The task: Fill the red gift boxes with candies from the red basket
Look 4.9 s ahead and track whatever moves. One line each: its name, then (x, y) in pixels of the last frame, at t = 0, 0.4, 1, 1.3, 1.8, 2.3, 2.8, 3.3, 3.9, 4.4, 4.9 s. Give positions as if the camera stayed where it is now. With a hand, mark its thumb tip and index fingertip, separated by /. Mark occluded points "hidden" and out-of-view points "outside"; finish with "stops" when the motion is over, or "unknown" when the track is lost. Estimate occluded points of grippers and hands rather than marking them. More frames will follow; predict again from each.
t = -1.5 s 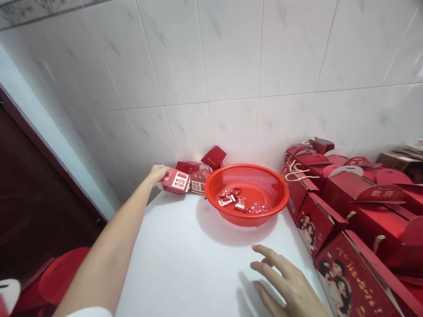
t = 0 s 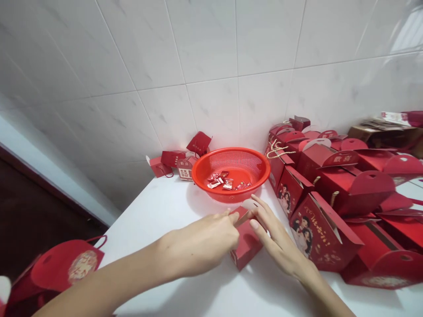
small red gift box with white interior: (246, 240) (248, 246) (241, 250) (236, 243) (227, 243) (224, 241) (222, 244) (219, 242) (220, 236) (221, 232) (221, 227)
left hand: (231, 243)/(233, 256) (239, 258)/(249, 248) (216, 223)/(234, 221) (222, 245)/(220, 220) (211, 254)/(209, 228) (198, 229)/(191, 240) (196, 276)/(190, 265) (196, 278)/(190, 265) (201, 269)/(198, 262) (201, 266)/(196, 263) (198, 265)/(198, 265)
right hand: (251, 222)/(245, 220) (252, 220)/(263, 231) (259, 245)/(246, 213) (256, 246)/(250, 204) (245, 248)/(243, 206) (244, 237)/(242, 204) (243, 237)/(241, 203) (241, 235)/(240, 204) (241, 236)/(240, 204) (241, 236)/(241, 204) (239, 239)/(238, 210)

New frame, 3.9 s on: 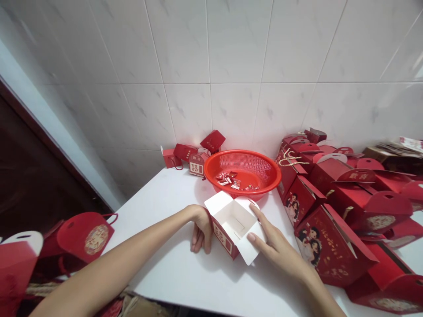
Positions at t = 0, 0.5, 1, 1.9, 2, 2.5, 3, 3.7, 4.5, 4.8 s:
left hand: (206, 260)/(202, 253) (205, 256)/(200, 253) (202, 256)/(201, 255) (203, 254)/(201, 254) (203, 254)/(201, 254) (200, 203)/(197, 204) (226, 173)/(231, 176) (238, 179)/(247, 174) (245, 176)/(249, 177) (242, 170)/(245, 168)
right hand: (250, 233)/(251, 204) (250, 234)/(251, 204) (248, 236)/(247, 209) stops

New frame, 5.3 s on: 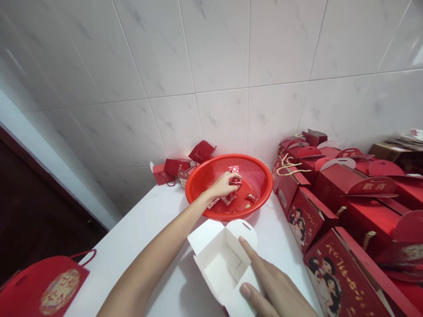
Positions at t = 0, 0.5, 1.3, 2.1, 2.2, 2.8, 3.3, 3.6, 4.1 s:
small red gift box with white interior: (223, 266) (223, 266) (222, 265) (223, 264) (222, 263) (222, 264) (222, 262) (222, 263) (233, 258)
bunch of red wrapped candies: hidden hidden hidden hidden hidden hidden (228, 192) (236, 179) (237, 175)
left hand: (234, 188)/(241, 180) (236, 191)/(245, 180) (236, 183)/(240, 182) (240, 183)/(245, 177) (235, 176)/(240, 172) (217, 188)/(216, 185) (227, 196)/(231, 191) (237, 185)/(238, 182) (238, 182)/(240, 178)
right hand: (244, 285)/(240, 240) (244, 286)/(240, 241) (245, 287)/(239, 241) (244, 286)/(240, 240) (243, 287)/(239, 240) (243, 286)/(240, 240) (244, 286)/(239, 239) (243, 288)/(238, 240) (252, 274)/(250, 231)

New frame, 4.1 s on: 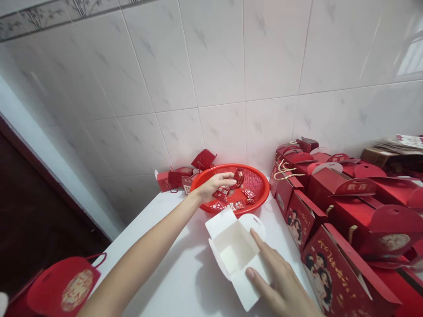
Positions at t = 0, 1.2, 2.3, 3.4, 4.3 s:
small red gift box with white interior: (235, 253) (250, 265) (249, 263) (246, 263) (249, 275)
bunch of red wrapped candies: (236, 179) (247, 253) (241, 247) (238, 284) (238, 284)
left hand: (237, 184)/(240, 181) (259, 256)/(259, 250) (248, 236)/(245, 247) (228, 224)/(236, 220) (221, 261)/(231, 272)
right hand: (251, 267)/(250, 229) (266, 248)/(257, 244) (273, 241)/(258, 230) (267, 246)/(260, 233) (285, 239)/(277, 226)

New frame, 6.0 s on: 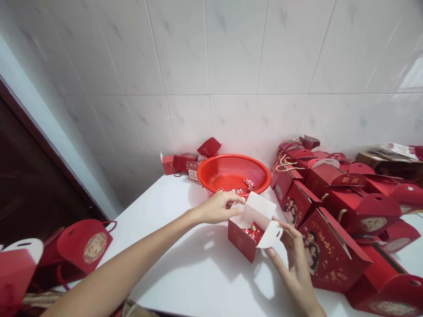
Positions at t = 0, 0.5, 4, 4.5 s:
left hand: (245, 209)/(248, 205) (233, 201)/(237, 206) (242, 225)/(249, 210) (242, 227)/(251, 211)

